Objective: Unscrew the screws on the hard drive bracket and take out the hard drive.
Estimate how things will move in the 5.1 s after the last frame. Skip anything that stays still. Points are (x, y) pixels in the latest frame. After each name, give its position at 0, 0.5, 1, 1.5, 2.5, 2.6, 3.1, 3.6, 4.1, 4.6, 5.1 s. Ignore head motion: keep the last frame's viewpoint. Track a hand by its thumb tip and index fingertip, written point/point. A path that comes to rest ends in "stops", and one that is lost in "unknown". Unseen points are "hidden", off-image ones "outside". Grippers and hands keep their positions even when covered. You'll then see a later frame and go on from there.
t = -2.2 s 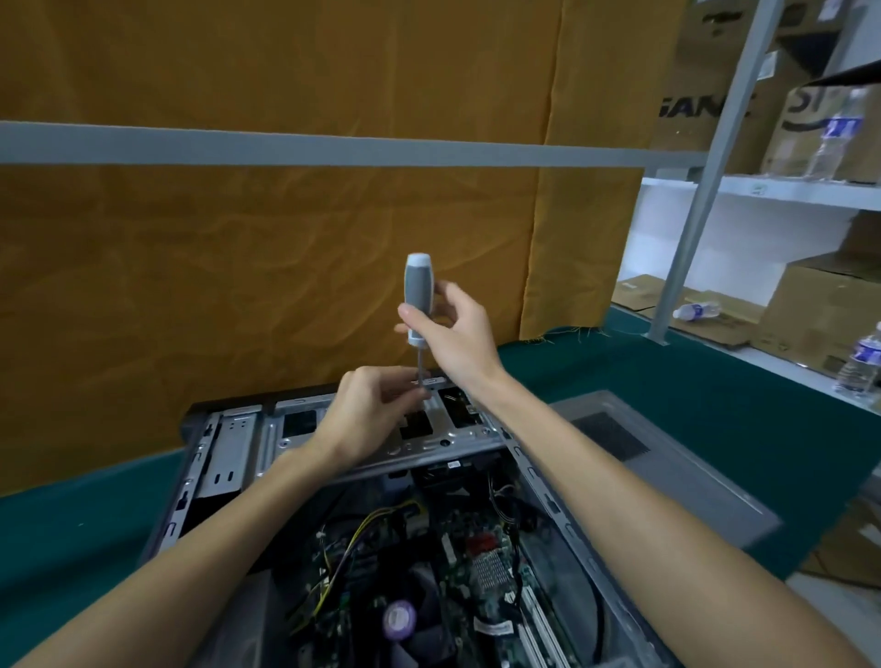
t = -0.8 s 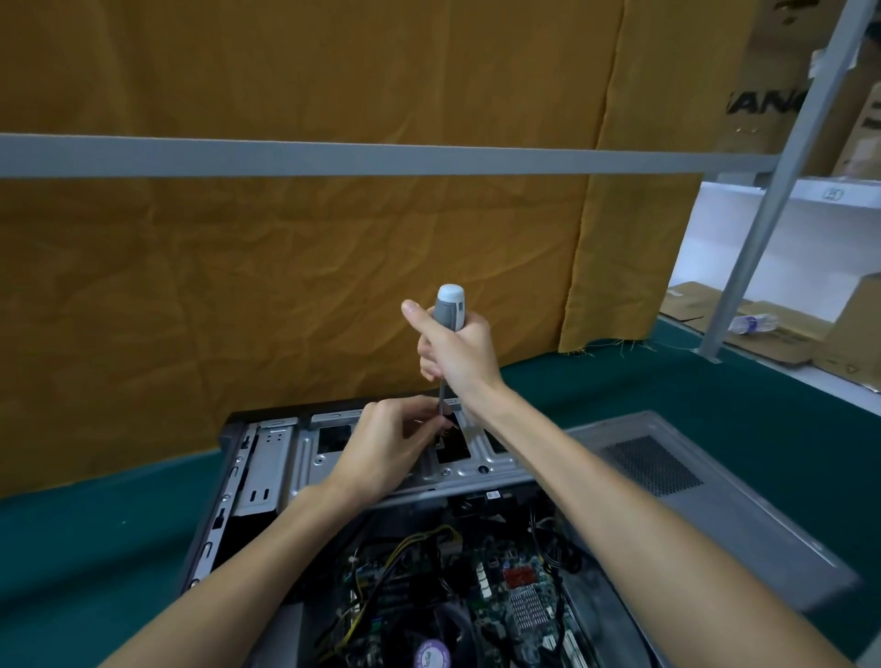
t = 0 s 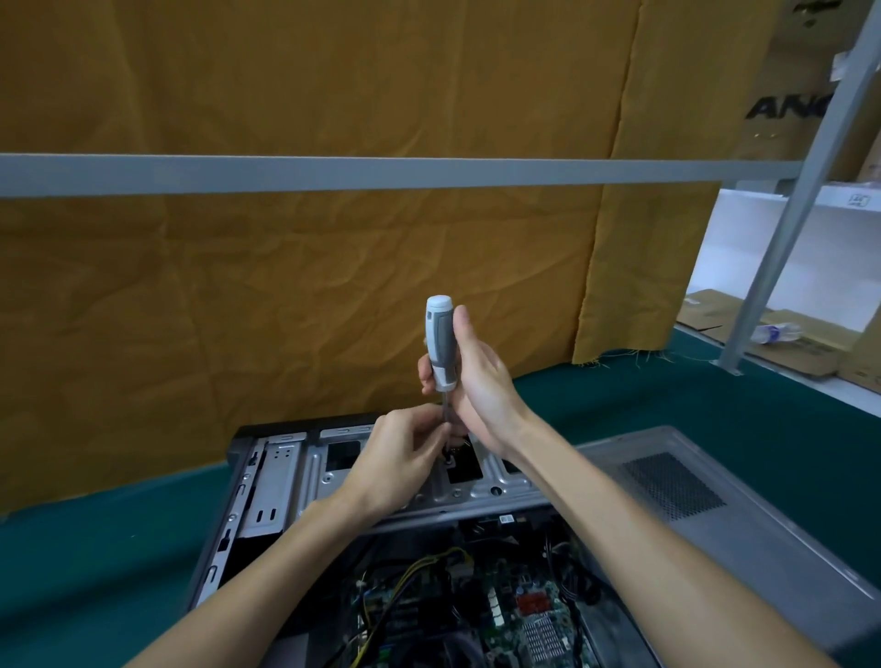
left hand: (449, 425)/(463, 432) (454, 425)/(462, 427) (465, 431)/(457, 437) (466, 440)/(455, 440) (458, 457)/(449, 452) (455, 457)/(452, 452) stops
right hand: (454, 310)/(423, 348) (448, 308)/(426, 333) (438, 318)/(433, 333) (453, 310)/(438, 331) (459, 311)/(422, 335) (465, 305)/(430, 330) (436, 311)/(434, 331) (443, 312)/(446, 326) (456, 305)/(436, 323) (455, 302)/(419, 326) (433, 309)/(435, 324)

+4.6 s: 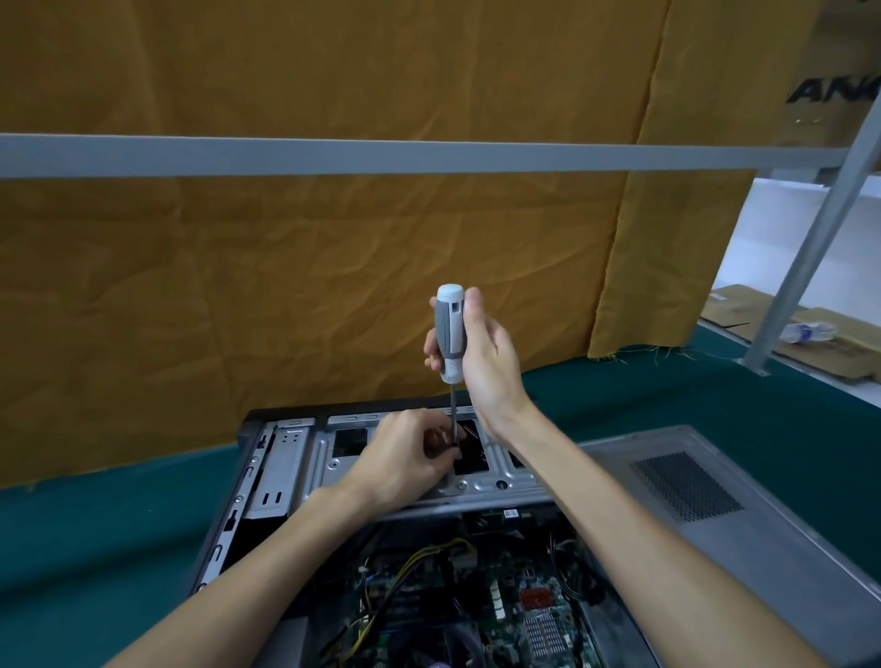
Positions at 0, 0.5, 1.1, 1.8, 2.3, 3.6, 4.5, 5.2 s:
grey and white screwdriver: (452, 340) (459, 339) (445, 338) (463, 374) (476, 382) (551, 336) (476, 363) (467, 369)
left hand: (455, 447)/(460, 447) (456, 447)/(462, 444) (458, 448)/(456, 447) (423, 380)/(431, 386) (434, 389)/(450, 400) (458, 436)/(462, 412) (467, 470)/(470, 479) (464, 471)/(466, 478)
right hand: (465, 292)/(429, 316) (442, 299)/(444, 314) (448, 301)/(417, 319) (429, 388)/(451, 395) (453, 392)/(473, 404) (519, 322)/(536, 364) (481, 291)/(455, 355) (463, 303)/(449, 355)

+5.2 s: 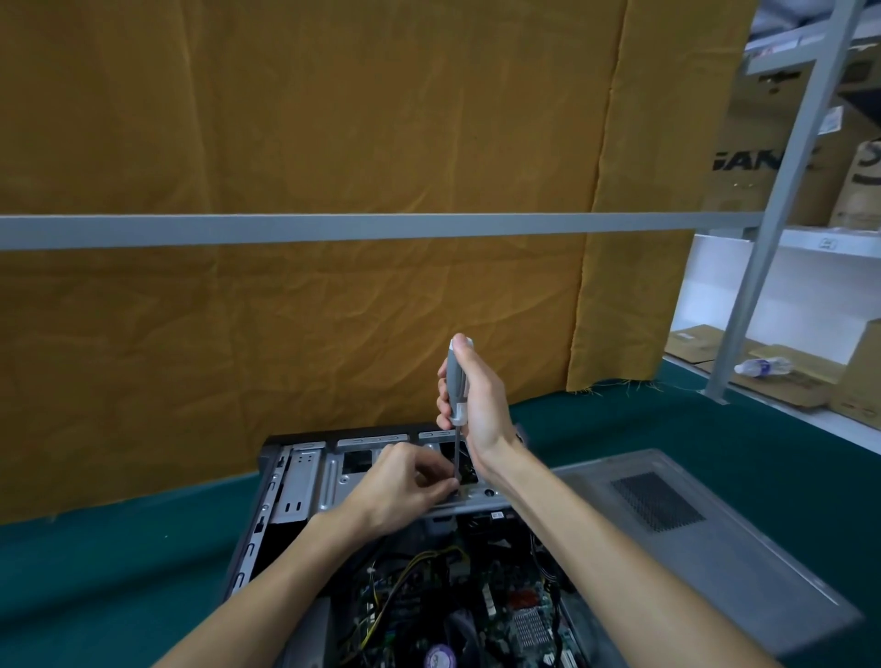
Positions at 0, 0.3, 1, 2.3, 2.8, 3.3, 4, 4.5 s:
left hand: (457, 479)/(458, 486) (459, 475)/(462, 480) (462, 472)/(470, 472) (470, 470)/(455, 477) (469, 479)/(465, 477) (457, 489)/(461, 480) (455, 490)/(461, 479) (470, 491)/(454, 485)
right hand: (453, 337)/(442, 379) (438, 339)/(432, 375) (431, 349)/(442, 380) (440, 354)/(432, 374) (452, 347)/(434, 377) (463, 340)/(422, 368) (457, 345)/(418, 371) (439, 353)/(435, 377)

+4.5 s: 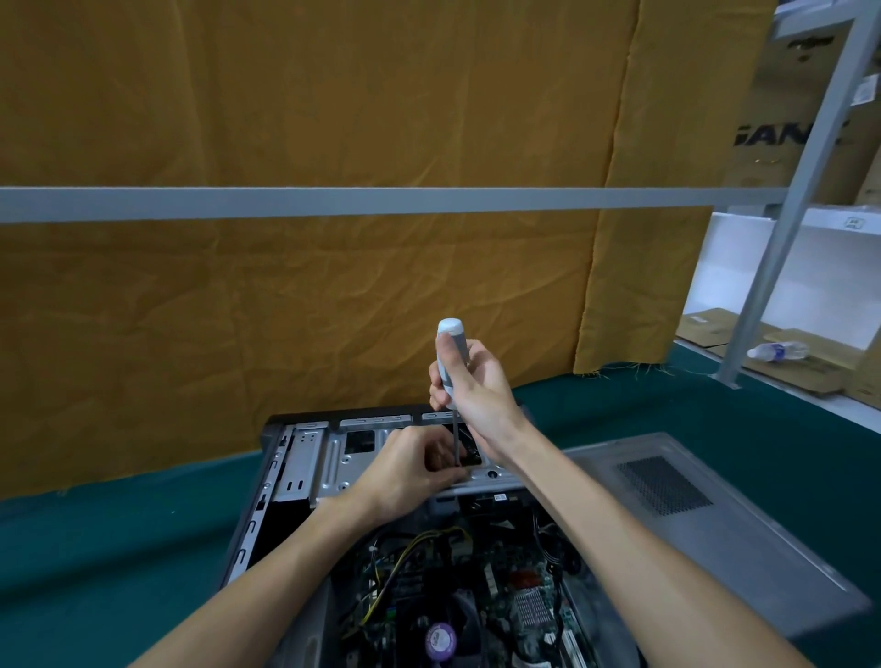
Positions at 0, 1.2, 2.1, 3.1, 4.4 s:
grey and white screwdriver: (452, 370) (474, 402) (553, 433) (529, 348) (521, 350)
left hand: (473, 473)/(457, 466) (445, 403)/(457, 411) (456, 438)/(449, 408) (479, 449)/(516, 423) (508, 439)/(523, 427)
right hand: (441, 332)/(437, 357) (460, 408)/(463, 414) (548, 444)/(547, 435) (508, 307)/(509, 339) (489, 322)/(514, 352)

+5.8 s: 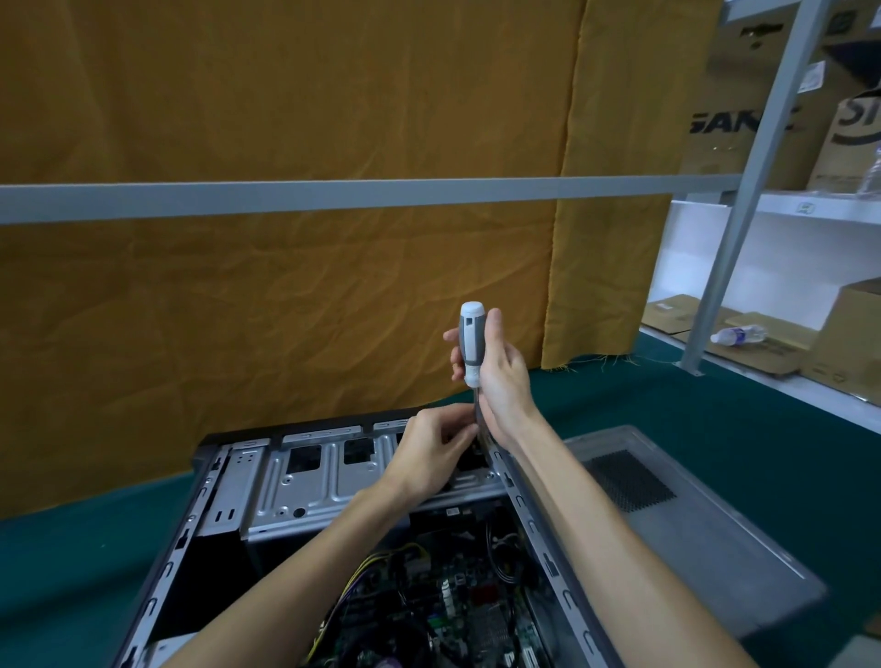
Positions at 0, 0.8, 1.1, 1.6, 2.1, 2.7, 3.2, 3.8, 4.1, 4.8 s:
grey and white screwdriver: (472, 350) (474, 351) (474, 352) (469, 351) (477, 349) (475, 350) (467, 350) (488, 346) (488, 346) (483, 395)
left hand: (473, 423)/(492, 422) (477, 420)/(489, 420) (479, 419)/(486, 420) (479, 421)/(486, 421) (474, 440)/(474, 434) (477, 441)/(478, 439) (476, 440)/(477, 440) (478, 440)/(480, 437) (479, 441)/(479, 436) (453, 397)/(460, 425)
right hand: (486, 309)/(443, 343) (484, 311)/(452, 333) (470, 317)/(455, 338) (477, 313)/(453, 335) (492, 307)/(459, 334) (463, 318)/(459, 342) (479, 312)/(451, 336) (469, 317)/(472, 331) (478, 315)/(463, 333) (451, 401)/(461, 405)

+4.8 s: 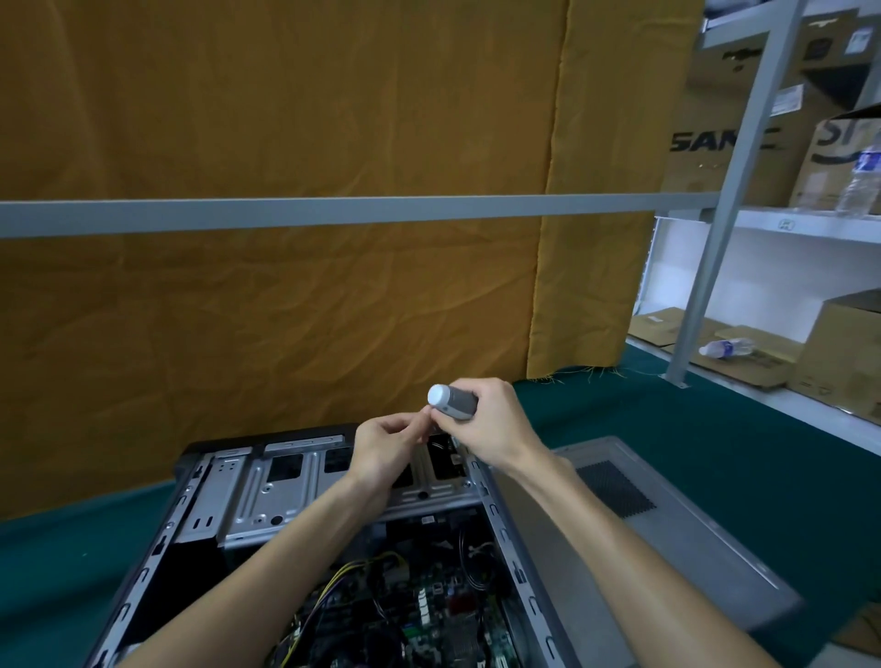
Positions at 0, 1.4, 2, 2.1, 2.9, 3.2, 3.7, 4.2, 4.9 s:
grey and white screwdriver: (460, 405) (511, 447) (503, 360) (493, 357) (464, 382) (475, 380) (464, 381) stops
left hand: (431, 407)/(437, 435) (445, 445)/(445, 414) (451, 467)/(475, 456) (450, 471)/(478, 463) (450, 478)/(466, 469) (470, 457)/(478, 466) (470, 455)/(476, 473) (470, 452)/(482, 454) (474, 452)/(472, 461)
right hand: (428, 411)/(438, 415) (515, 453)/(506, 452) (466, 327)/(492, 366) (461, 324)/(482, 362) (423, 353)/(458, 396) (431, 356)/(467, 389) (443, 341)/(444, 367) (470, 332)/(436, 355) (436, 343)/(447, 346)

